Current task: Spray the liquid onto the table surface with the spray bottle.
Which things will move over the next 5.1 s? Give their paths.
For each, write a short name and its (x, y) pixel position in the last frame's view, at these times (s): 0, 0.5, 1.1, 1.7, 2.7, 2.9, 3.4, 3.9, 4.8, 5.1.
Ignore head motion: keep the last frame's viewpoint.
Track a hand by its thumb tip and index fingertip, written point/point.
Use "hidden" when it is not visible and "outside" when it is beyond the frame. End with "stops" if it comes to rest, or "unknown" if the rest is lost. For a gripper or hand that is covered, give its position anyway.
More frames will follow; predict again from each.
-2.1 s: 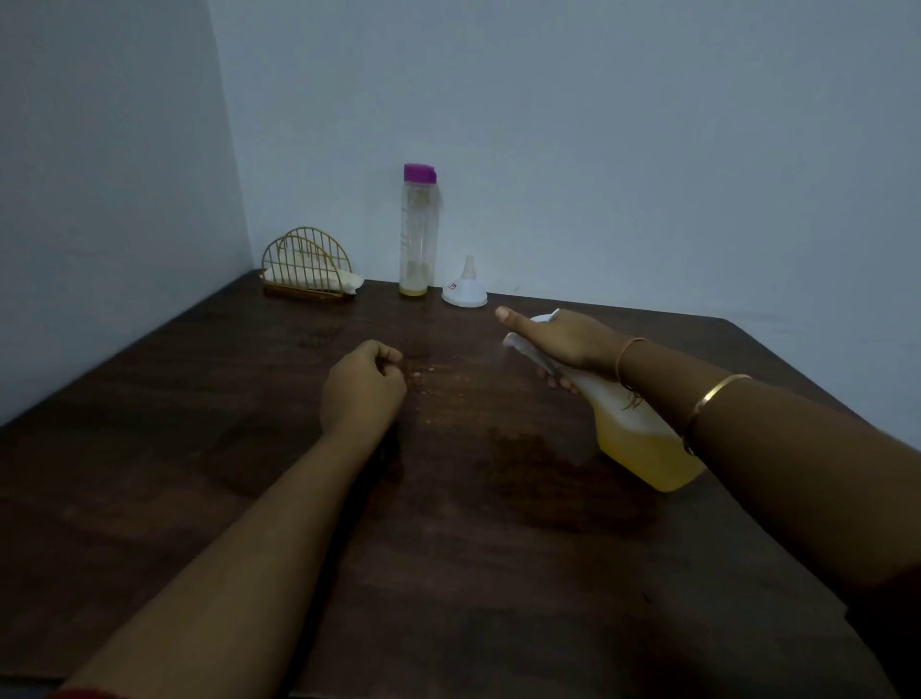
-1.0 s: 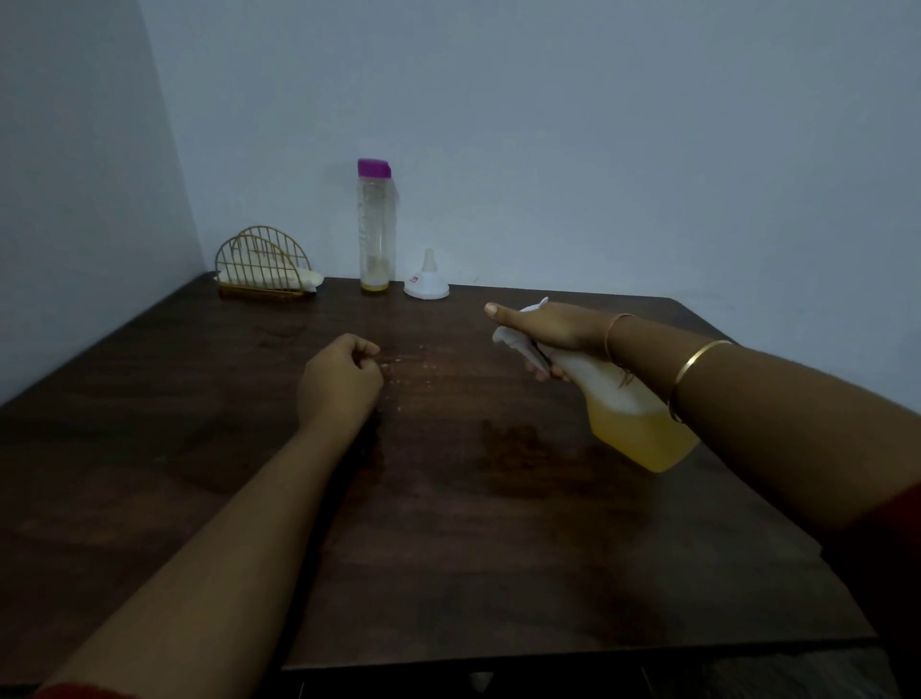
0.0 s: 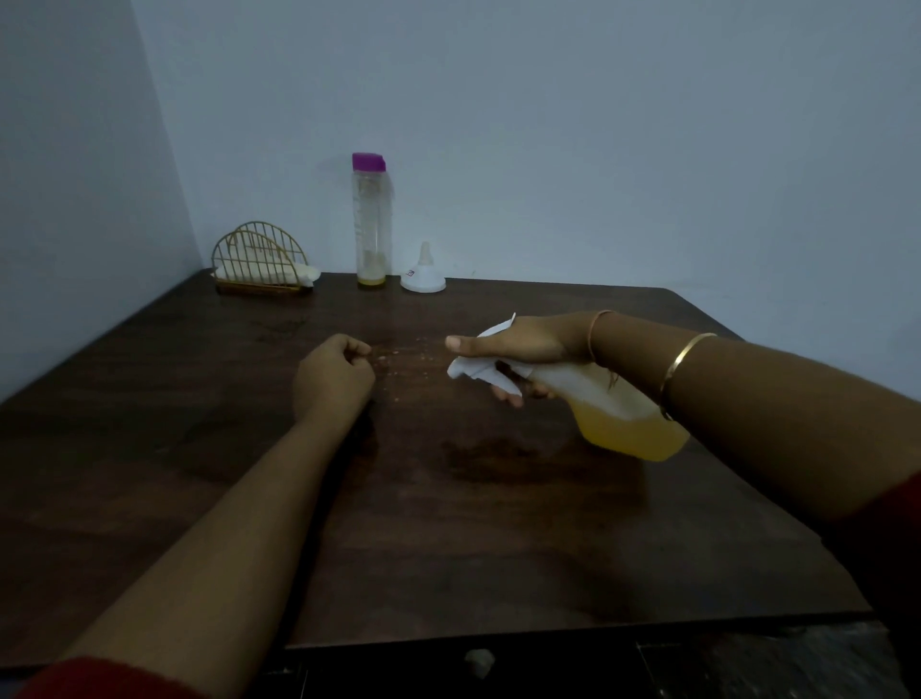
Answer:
spray bottle with yellow liquid: (593, 396) (606, 378) (631, 372) (628, 360) (614, 374) (613, 366) (596, 358) (581, 362) (636, 382) (652, 388)
left hand: (356, 356)/(366, 345) (364, 356)/(375, 347) (366, 359)/(379, 349) (371, 360)/(386, 349) (371, 362)/(386, 352) (372, 361)/(387, 350) (365, 359)/(379, 348) (359, 359)/(372, 348) stops
right hand: (446, 339)/(446, 372) (475, 344)/(484, 377) (502, 333)/(511, 365) (506, 318)/(520, 350) (508, 288)/(521, 309) (505, 279)/(506, 335) (491, 265)/(515, 315) (473, 267)/(474, 316) (533, 268)/(528, 306) (546, 274)/(545, 312)

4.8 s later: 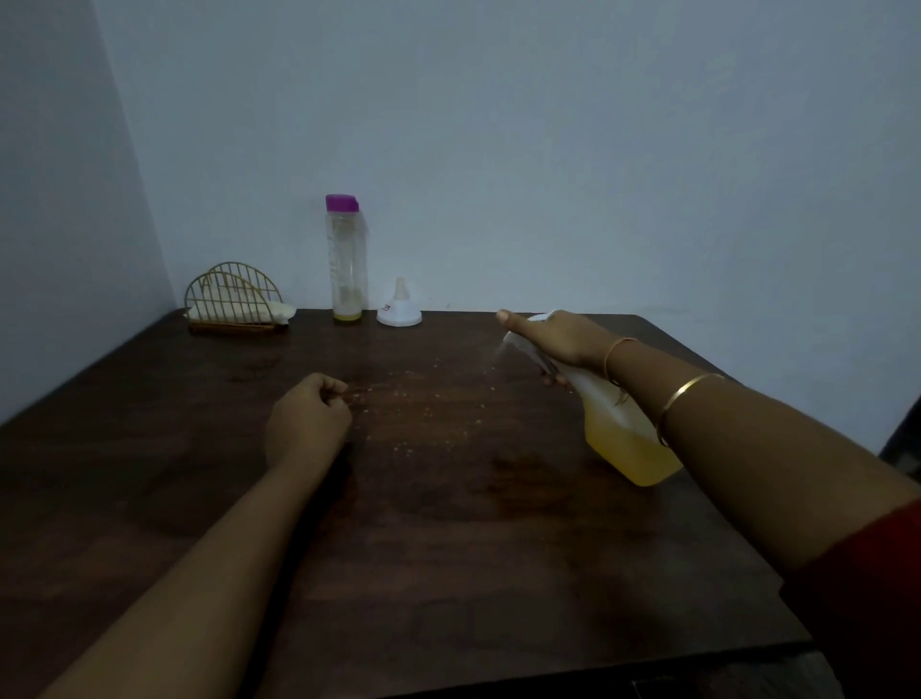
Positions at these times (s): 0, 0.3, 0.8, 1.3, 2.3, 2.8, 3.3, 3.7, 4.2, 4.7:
spray bottle with yellow liquid: (606, 411) (622, 417) (627, 423) (619, 423) (578, 371) (583, 373) (592, 374) (588, 376) (527, 325) (465, 271)
left hand: (332, 397)/(344, 386) (332, 396)/(344, 385) (334, 396)/(348, 385) (334, 396)/(346, 385) (521, 392)/(514, 369) (590, 425)/(552, 371) (635, 422)/(557, 382) (623, 422)/(552, 383) (553, 365)/(492, 314) (477, 308)/(446, 270)
right hand: (501, 304)/(500, 338) (513, 309)/(516, 345) (513, 326)/(511, 353) (507, 316)/(504, 350) (569, 249)/(540, 258) (567, 297)/(557, 315) (585, 311)/(589, 344) (574, 331)/(594, 335) (511, 281)/(527, 285) (447, 248)/(460, 245)

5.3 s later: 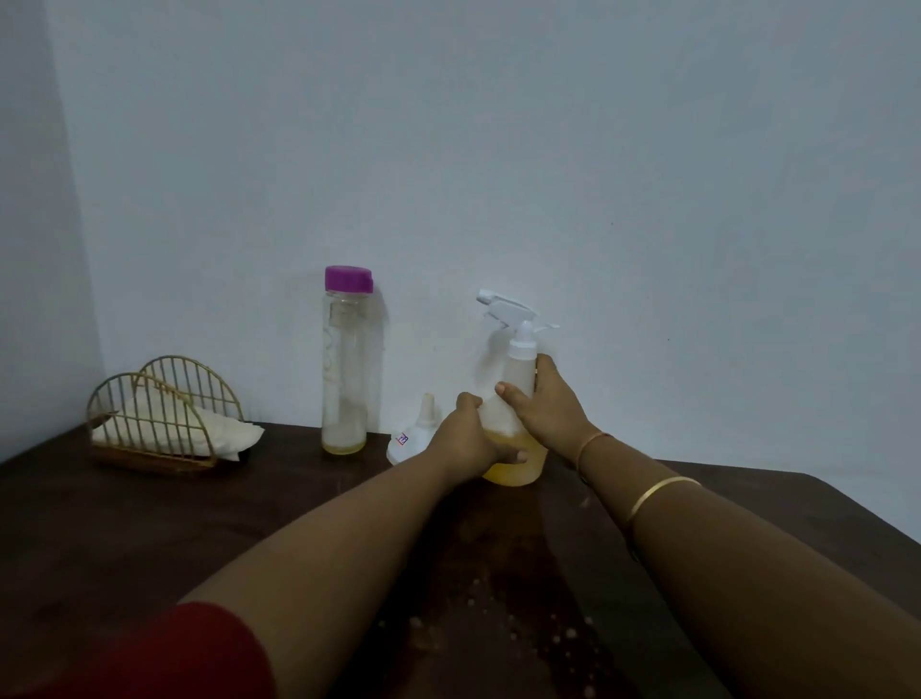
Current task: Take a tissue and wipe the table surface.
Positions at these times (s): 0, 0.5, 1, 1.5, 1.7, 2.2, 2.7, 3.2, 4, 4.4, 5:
left hand: (526, 455)/(481, 402) (422, 407)/(412, 382) (102, 405)/(125, 376) (84, 419)/(122, 380) (81, 419)/(117, 381) (76, 433)/(112, 391) (83, 425)/(103, 390) (74, 429)/(101, 397) (77, 431)/(101, 401) stops
right hand: (497, 380)/(516, 364) (520, 394)/(559, 376) (303, 436)/(274, 416) (244, 432)/(214, 442) (240, 426)/(213, 428) (210, 424)/(220, 433) (217, 388)/(209, 381) (234, 417)/(215, 419) (217, 426)/(208, 428) (194, 389)/(211, 409) (212, 383)/(211, 393)

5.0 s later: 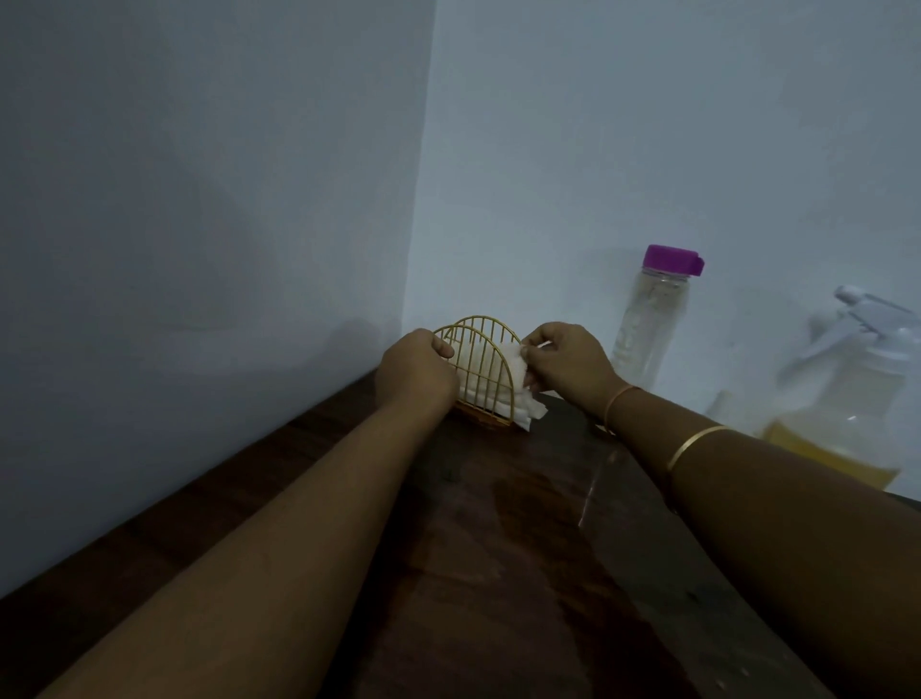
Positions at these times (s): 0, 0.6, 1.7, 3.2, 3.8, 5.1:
white paper tissue: (491, 366) (504, 321) (851, 536) outside outside (771, 643)
left hand: (435, 371)/(447, 347) (435, 369)/(446, 345) (736, 501)/(752, 485) (746, 555)/(763, 516) (830, 605)/(850, 547) (687, 495)/(674, 484)
right hand: (526, 345)/(520, 354) (546, 290)/(536, 287) outside (764, 590)/(812, 607) (820, 568)/(770, 554) outside/(872, 536)

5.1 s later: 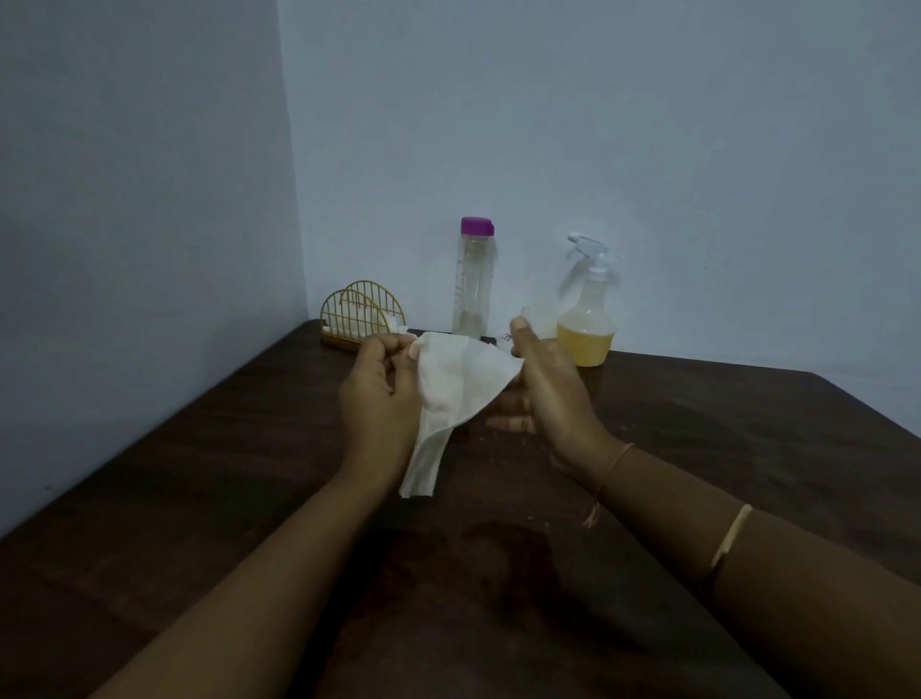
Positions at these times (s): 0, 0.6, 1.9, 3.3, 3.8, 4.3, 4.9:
white paper tissue: (449, 391) (452, 367) (435, 427) (395, 396) (485, 401) (572, 422) (570, 414)
left hand: (411, 343)/(411, 341) (436, 366)/(418, 297) (395, 430)/(369, 426) (310, 406)/(297, 371) (317, 413)/(316, 383) (354, 428)/(355, 393) (376, 427)/(380, 393)
right hand: (508, 318)/(499, 350) (447, 382)/(463, 387) (454, 393)/(463, 385) (340, 391)/(362, 368) (434, 392)/(459, 372) (517, 411)/(549, 388) (516, 403)/(530, 383)

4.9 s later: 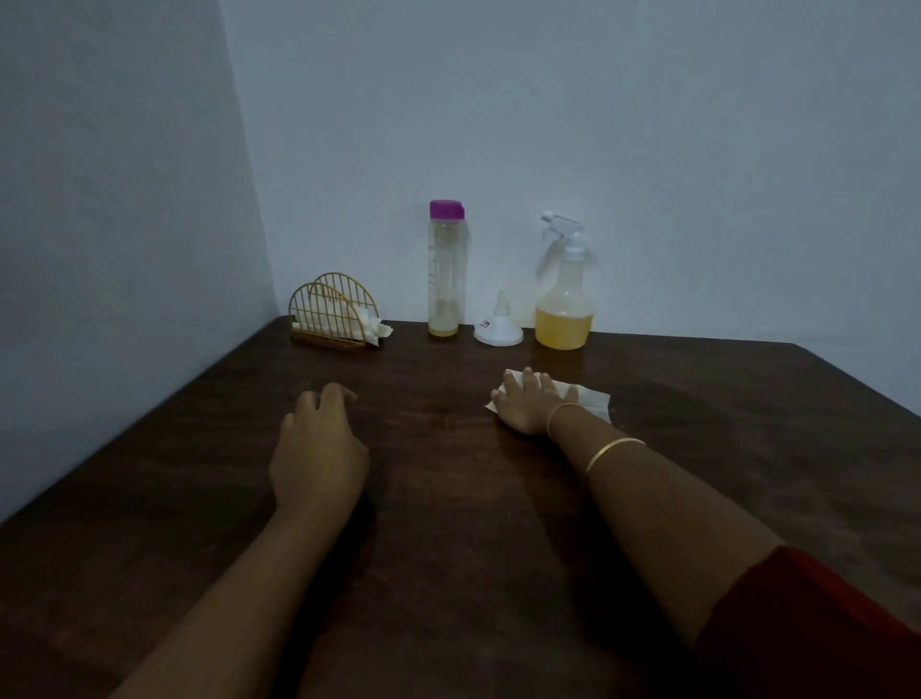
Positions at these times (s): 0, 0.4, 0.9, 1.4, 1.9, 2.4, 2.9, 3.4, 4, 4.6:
white paper tissue: (550, 399) (630, 402) (633, 424) (437, 409) (365, 420) (532, 404) (670, 418) (586, 429) (359, 419) (571, 428)
left hand: (344, 426)/(347, 391) (360, 422)/(357, 394) (357, 421)/(367, 390) (255, 423)/(261, 401) (268, 428)/(264, 406) (331, 434)/(340, 401) (372, 443)/(378, 407) (346, 432)/(357, 405) (276, 424)/(282, 402) (338, 442)/(351, 416)
right hand: (494, 392)/(509, 370) (568, 390)/(580, 371) (571, 411)/(587, 390) (376, 408)/(397, 381) (296, 432)/(302, 402) (487, 406)/(488, 382) (630, 415)/(643, 394) (540, 432)/(562, 401) (308, 445)/(313, 410) (538, 432)/(542, 396)

